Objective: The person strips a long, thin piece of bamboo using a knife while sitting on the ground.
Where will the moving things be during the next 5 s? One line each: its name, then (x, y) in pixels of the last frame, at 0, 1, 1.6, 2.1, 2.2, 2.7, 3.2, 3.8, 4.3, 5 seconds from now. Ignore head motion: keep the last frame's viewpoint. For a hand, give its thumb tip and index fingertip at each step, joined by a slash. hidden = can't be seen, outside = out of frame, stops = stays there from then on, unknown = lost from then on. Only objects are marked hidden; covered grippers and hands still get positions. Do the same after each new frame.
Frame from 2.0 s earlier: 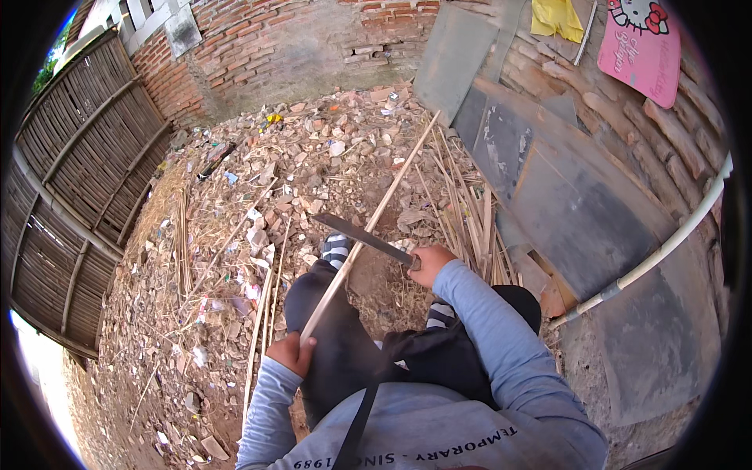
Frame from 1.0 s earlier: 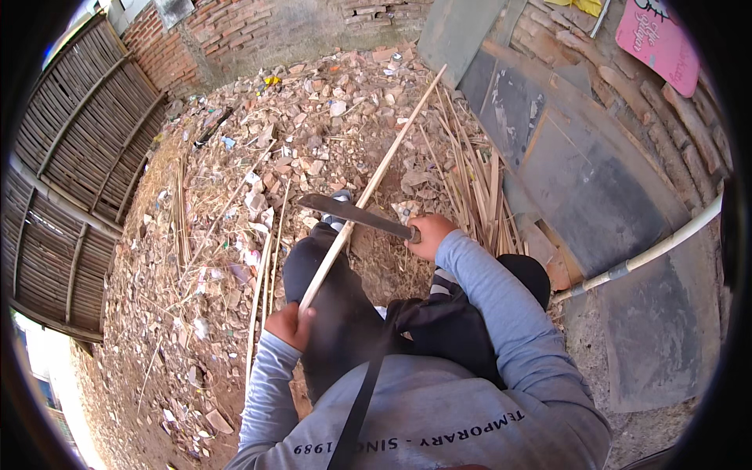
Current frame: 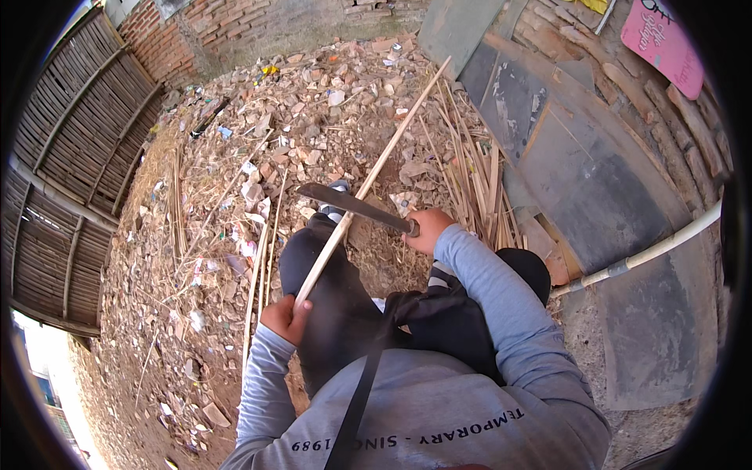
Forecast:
long thin bamboo strip: (370, 180) (370, 183) (369, 184) (368, 184) (366, 184) (368, 176) (372, 208) (369, 198) stops
dark machete knife: (360, 207) (361, 207) (362, 207) (361, 207) (360, 208) (373, 196) (381, 204) (355, 232) (354, 232) (365, 205)
left hand: (309, 302)/(293, 316) (310, 303)/(294, 317) (310, 303)/(294, 318) (310, 304)/(294, 319) (310, 305)/(294, 319) (310, 302)/(295, 313) (306, 323)/(291, 330) (306, 322)/(291, 328) stops
right hand: (404, 238)/(411, 230) (404, 240)/(411, 231) (402, 242)/(409, 233) (402, 241)/(409, 231) (407, 234)/(413, 225) (422, 229)/(425, 221) (429, 236)/(432, 223) (415, 253)/(417, 244) (411, 252)/(413, 241) (415, 235)/(421, 228)

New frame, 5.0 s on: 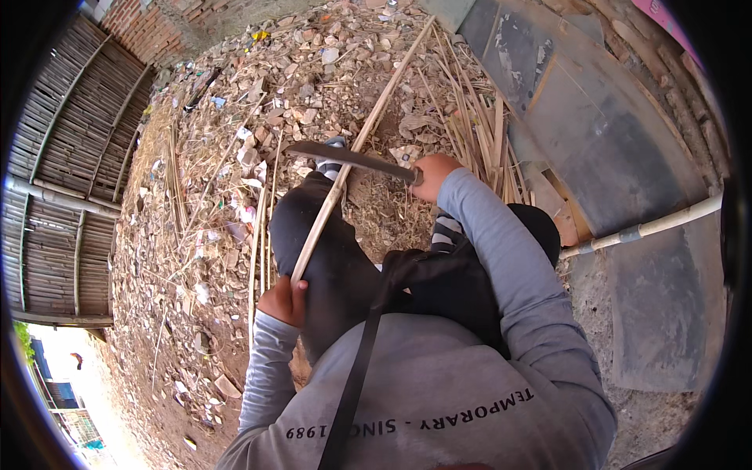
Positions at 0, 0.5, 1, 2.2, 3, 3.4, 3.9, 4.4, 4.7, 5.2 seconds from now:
dark machete knife: (357, 160) (344, 185) (350, 167) stops
right hand: (412, 190)/(419, 182) (406, 199)/(409, 189) (407, 195)/(413, 185) (404, 197)/(412, 189) (402, 202)/(410, 192) stops

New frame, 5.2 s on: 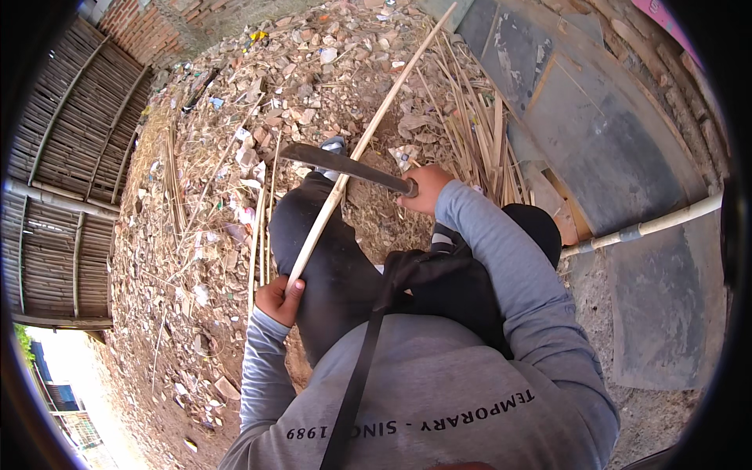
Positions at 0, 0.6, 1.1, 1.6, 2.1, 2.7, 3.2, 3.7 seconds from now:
long thin bamboo strip: (363, 143) (361, 145) (359, 148) (356, 153) (352, 138) (343, 137) (347, 134) (360, 143)
dark machete knife: (351, 167) (350, 167) (350, 166) (350, 166) (363, 158) (352, 174) (369, 152) (369, 162)
right hand: (401, 202)/(406, 190) (399, 205)/(405, 192) (398, 204)/(405, 193) (398, 206)/(405, 195) (419, 190)/(422, 179) (418, 196)/(417, 179) (424, 187)/(424, 175) (426, 194)/(433, 184)

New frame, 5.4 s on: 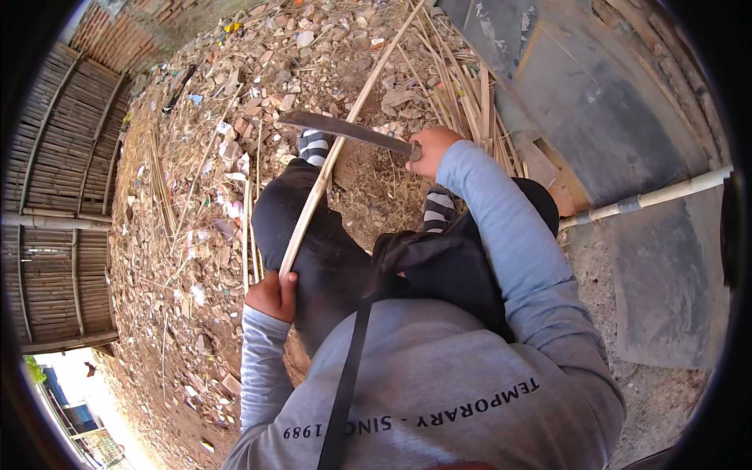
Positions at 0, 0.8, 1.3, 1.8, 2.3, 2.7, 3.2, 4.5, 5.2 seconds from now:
long thin bamboo strip: (341, 139) (340, 141) (342, 137) (344, 130) (344, 129) (343, 127) (342, 127) (341, 115) (339, 116)

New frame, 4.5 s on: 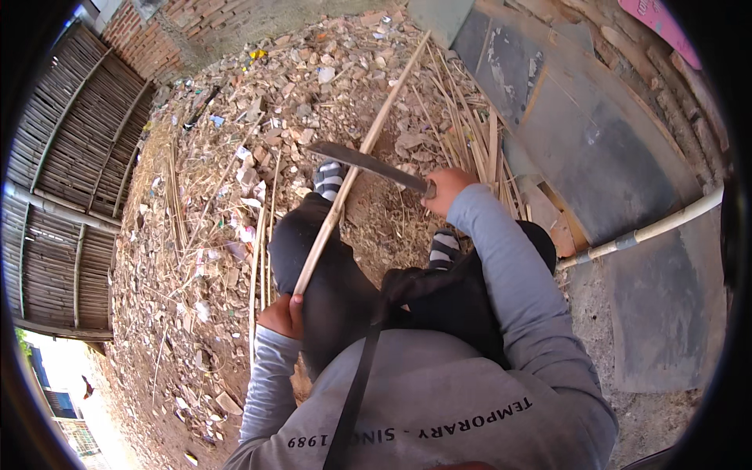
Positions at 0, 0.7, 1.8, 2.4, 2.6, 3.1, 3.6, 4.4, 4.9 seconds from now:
dark machete knife: (375, 166) (364, 176) (377, 155) (374, 157) (362, 176) (357, 185) (355, 184) (357, 184) (345, 200)
right hand: (427, 202)/(431, 190) (416, 207)/(421, 197) (423, 197)/(426, 186) (423, 197)/(427, 188) (417, 206)/(420, 196) (415, 210)/(419, 202) stops

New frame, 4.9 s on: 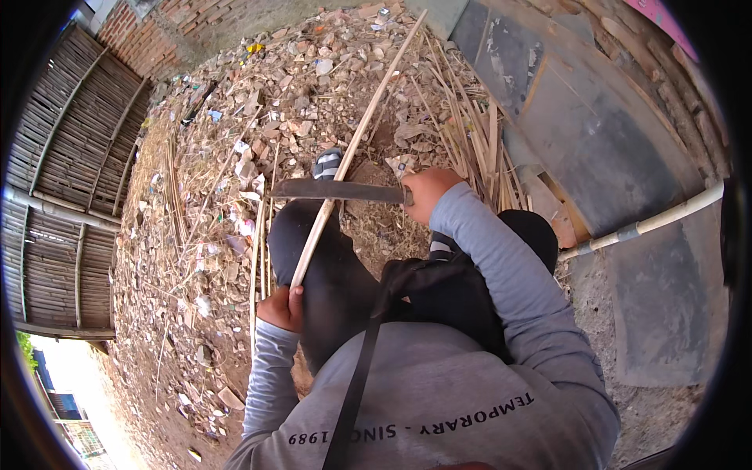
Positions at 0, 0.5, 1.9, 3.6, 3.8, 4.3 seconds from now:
long thin bamboo strip: (351, 149) (358, 148) (363, 166) (382, 182) stops
dark machete knife: (344, 190) (348, 184) (370, 153) (368, 149) (338, 202) (340, 197)
left hand: (299, 285)/(289, 305) (300, 285)/(290, 303) (304, 306)/(287, 321) (298, 298)/(289, 314) stops
right hand: (410, 203)/(416, 191) (408, 204)/(412, 193) (420, 190)/(429, 177) (413, 186)/(420, 176) (400, 215)/(405, 205) (404, 208)/(408, 198)

